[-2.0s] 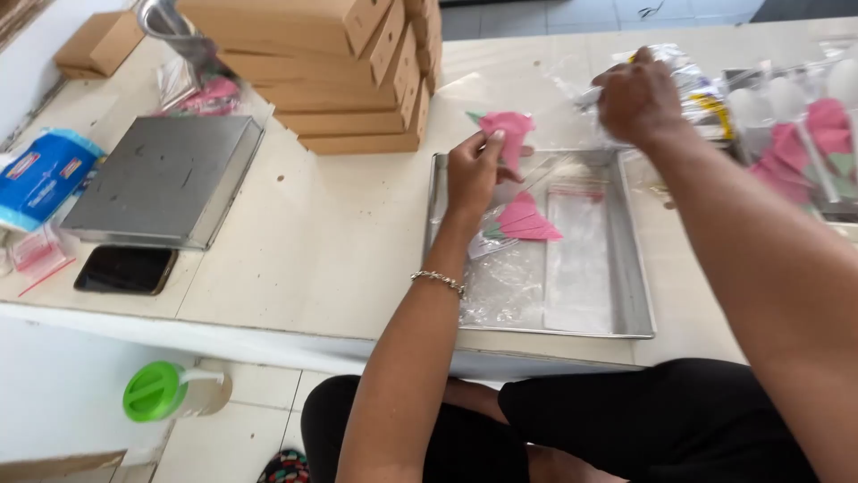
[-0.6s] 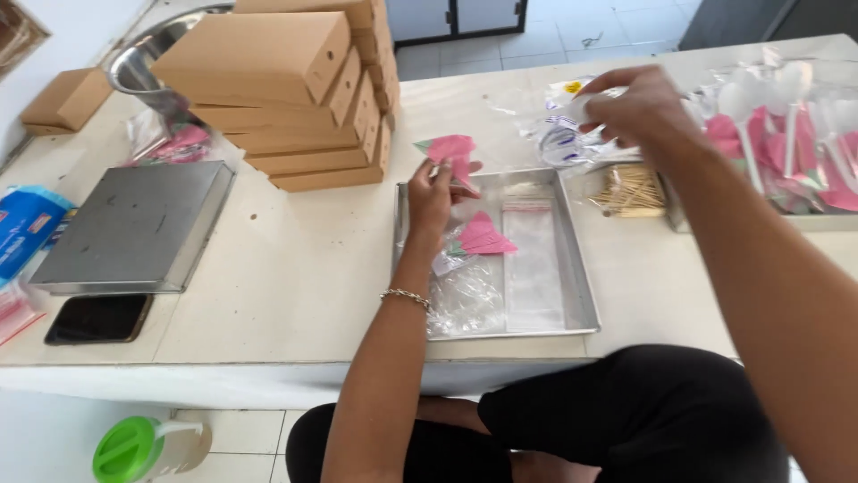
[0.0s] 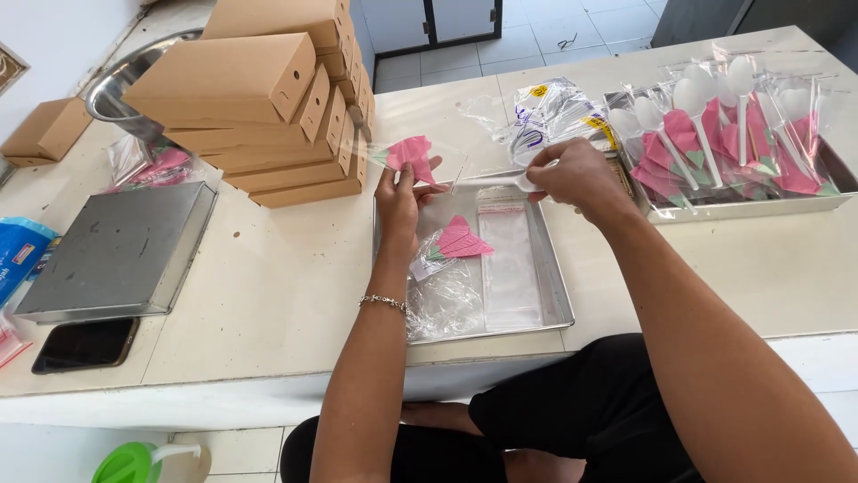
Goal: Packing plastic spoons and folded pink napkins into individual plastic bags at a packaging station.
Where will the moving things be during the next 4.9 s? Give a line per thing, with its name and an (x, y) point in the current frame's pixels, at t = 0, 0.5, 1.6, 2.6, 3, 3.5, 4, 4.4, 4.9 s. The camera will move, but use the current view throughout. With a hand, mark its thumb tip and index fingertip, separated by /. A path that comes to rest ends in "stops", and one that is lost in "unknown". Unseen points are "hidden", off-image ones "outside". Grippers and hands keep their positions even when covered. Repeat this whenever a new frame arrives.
folded pink napkin: (409, 156) (410, 155) (432, 155) (408, 137) stops
clear plastic bag: (432, 165) (437, 167) (454, 171) (441, 155) (440, 158) stops
white plastic spoon: (504, 181) (516, 177) (462, 171) (431, 155) stops
left hand: (409, 164)/(410, 151) (412, 163)/(412, 153) (428, 165)/(430, 164) (432, 164)/(436, 167) stops
right hand: (529, 172)/(533, 169) (541, 176)/(538, 173) (497, 176)/(501, 172) (498, 164)/(494, 161) (586, 173)/(586, 175) (591, 183)/(598, 176) (527, 197)/(525, 195) (509, 204)/(512, 203) (506, 203)/(501, 195)

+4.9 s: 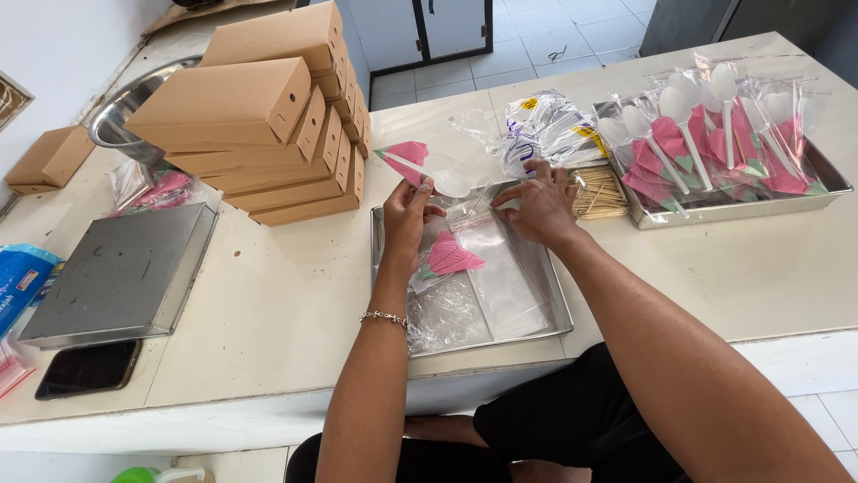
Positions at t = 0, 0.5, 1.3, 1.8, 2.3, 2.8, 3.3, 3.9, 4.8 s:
folded pink napkin: (406, 158) (422, 159) (418, 159) (408, 158) (400, 156) (384, 158) (393, 156) (407, 165) (403, 162)
clear plastic bag: (437, 176) (444, 182) (442, 181) (436, 178) (431, 174) (419, 169) (428, 169) (439, 172) (441, 168)
white plastic spoon: (429, 173) (440, 179) (438, 178) (431, 175) (424, 173) (412, 168) (420, 167) (433, 172) (433, 169)
wooden toothpick: hidden hidden hidden hidden hidden (492, 175) (482, 173) (470, 165) (469, 159)
right hand: (501, 213)/(496, 206) (505, 208)/(493, 203) (496, 206)/(492, 198) (492, 210)/(490, 201) (529, 180)/(529, 182) (513, 173)/(506, 172) (505, 178)/(502, 172) (490, 170)/(482, 156) (482, 165)/(481, 140)

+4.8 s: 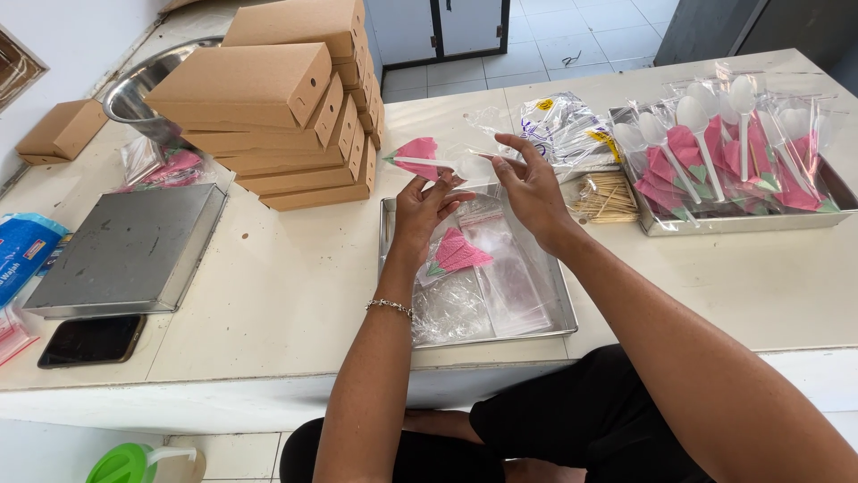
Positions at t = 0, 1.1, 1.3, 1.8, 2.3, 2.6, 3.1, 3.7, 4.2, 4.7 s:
folded pink napkin: (416, 156) (433, 170) (427, 169) (432, 169) (440, 167) (497, 185) (564, 136) (780, 168) hidden hidden
clear plastic bag: (453, 164) (464, 171) (464, 166) (466, 163) (471, 159) (516, 159) (576, 91) (782, 138) hidden hidden
white plastic spoon: (445, 164) (458, 174) (457, 172) (462, 167) (468, 161) (514, 166) (575, 88) (779, 136) hidden hidden
left hand: (450, 173)/(449, 168) (448, 175)/(449, 178) (443, 175)/(445, 172) (445, 176)/(445, 173) (454, 182)/(454, 182) (477, 195)/(474, 177) (468, 179)/(477, 177) (469, 184)/(482, 194) (463, 189)/(474, 198) (454, 202)/(456, 206)
right hand: (495, 163)/(495, 138) (505, 173)/(505, 144) (506, 169)/(517, 140) (513, 156)/(514, 135) (499, 150)/(500, 160) (529, 143)/(534, 141) (573, 135)/(573, 124) (802, 167)/(785, 147) (749, 115)/(744, 98) (504, 210)/(498, 210)

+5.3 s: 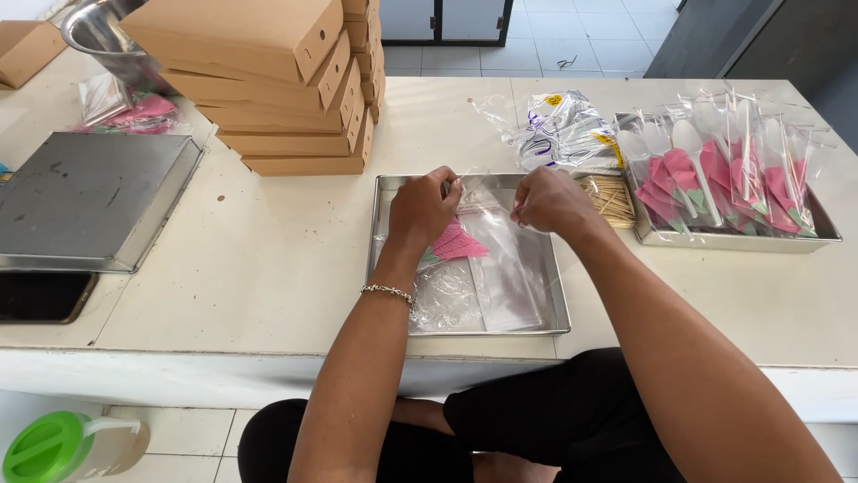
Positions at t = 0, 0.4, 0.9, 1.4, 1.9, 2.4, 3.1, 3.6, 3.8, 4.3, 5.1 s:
clear plastic bag: (484, 196) (482, 192) (471, 181) (470, 164) (467, 166) (466, 163) (463, 157) (463, 159) (465, 157) (461, 157) (432, 145)
left hand: (456, 183)/(458, 184) (480, 174)/(477, 192) (461, 178)/(461, 178) (459, 177)/(459, 180) (455, 174)/(457, 176) (454, 174)/(458, 178) (455, 176)/(458, 180) (456, 178)/(459, 182) (456, 177)/(459, 181) (453, 176)/(456, 184) (420, 151)/(424, 155)
right hand: (517, 219)/(512, 210) (503, 192)/(495, 185) (563, 149)/(558, 142) (539, 137)/(527, 136) (543, 133)/(542, 131) (543, 134)/(540, 128) (540, 138)/(536, 138) (540, 134)/(525, 120) (534, 136)/(527, 135) (561, 131)/(538, 136) (458, 251)/(465, 232)

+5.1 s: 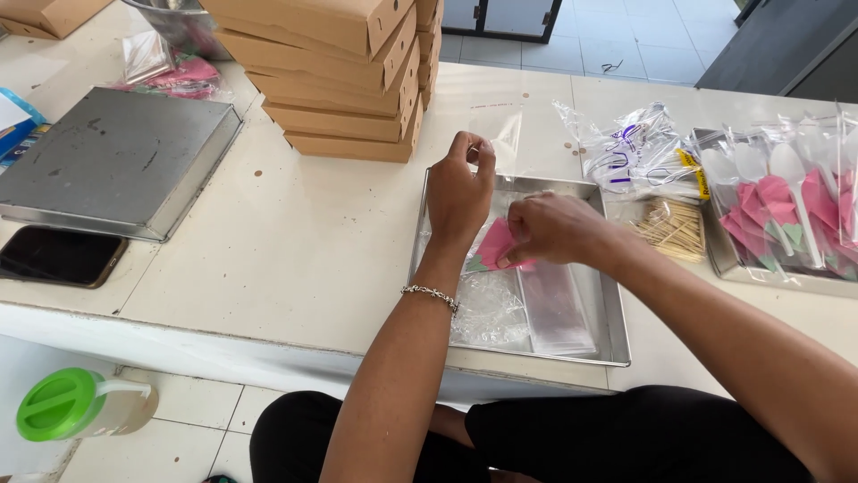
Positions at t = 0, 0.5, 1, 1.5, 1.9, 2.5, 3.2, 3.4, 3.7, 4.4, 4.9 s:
clear plastic bag: (499, 141) (484, 127) (519, 150) (545, 193) (553, 199) (560, 207) (555, 206) (549, 195) (546, 190) (548, 185) (567, 195)
folded pink napkin: (499, 247) (559, 198) (608, 146) (597, 152) (595, 155) (602, 149) (634, 146) (641, 131) (632, 124) (570, 138) (602, 142)
left hand: (486, 147)/(487, 151) (483, 150)/(493, 138) (521, 163)/(523, 160) (550, 184)/(545, 183) (565, 195)/(556, 193) (569, 198)/(557, 193) (562, 195)/(560, 188) (559, 188)/(549, 183) (557, 185)/(541, 180) (539, 175)/(538, 165) (561, 164)/(563, 146)
right hand: (508, 260)/(516, 239) (571, 212)/(561, 187) (607, 165)/(613, 142) (601, 163)/(597, 159) (596, 166)/(595, 149) (602, 162)/(603, 146) (631, 153)/(614, 144) (629, 142)/(644, 159) (621, 135)/(605, 130) (562, 150)/(566, 133) (588, 152)/(586, 147)

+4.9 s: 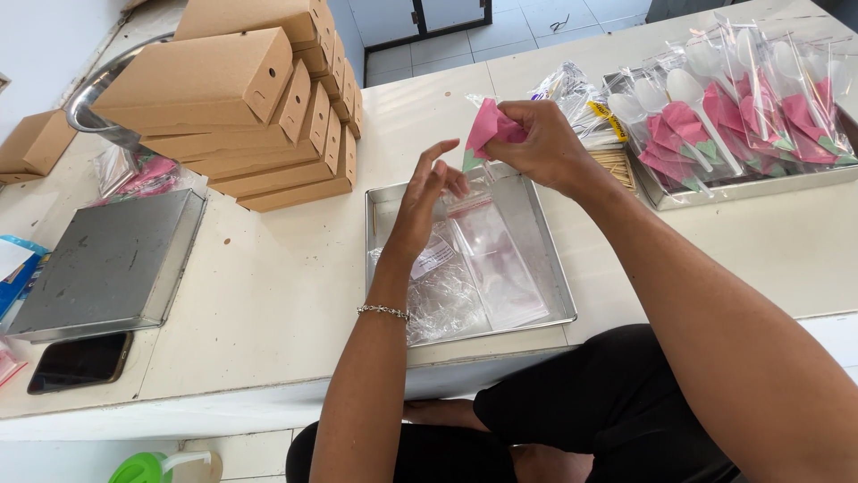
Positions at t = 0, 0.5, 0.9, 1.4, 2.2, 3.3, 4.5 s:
clear plastic bag: (466, 188) (475, 196) (467, 194) (465, 194) (465, 193) (470, 198) (478, 123)
folded pink napkin: (488, 130) (503, 115) (508, 114) (486, 138) (493, 129) (478, 153) (500, 110)
left hand: (442, 166)/(454, 145) (470, 182)/(464, 185) (461, 178)/(451, 178) (464, 175)/(454, 167) (461, 172)/(451, 169) (464, 176)/(457, 166) (452, 163)/(442, 180)
right hand: (479, 143)/(479, 137) (494, 130)/(537, 134) (504, 127)/(505, 125) (483, 145)/(484, 131) (496, 151)/(489, 127) (476, 158)/(479, 151) (499, 121)/(507, 113)

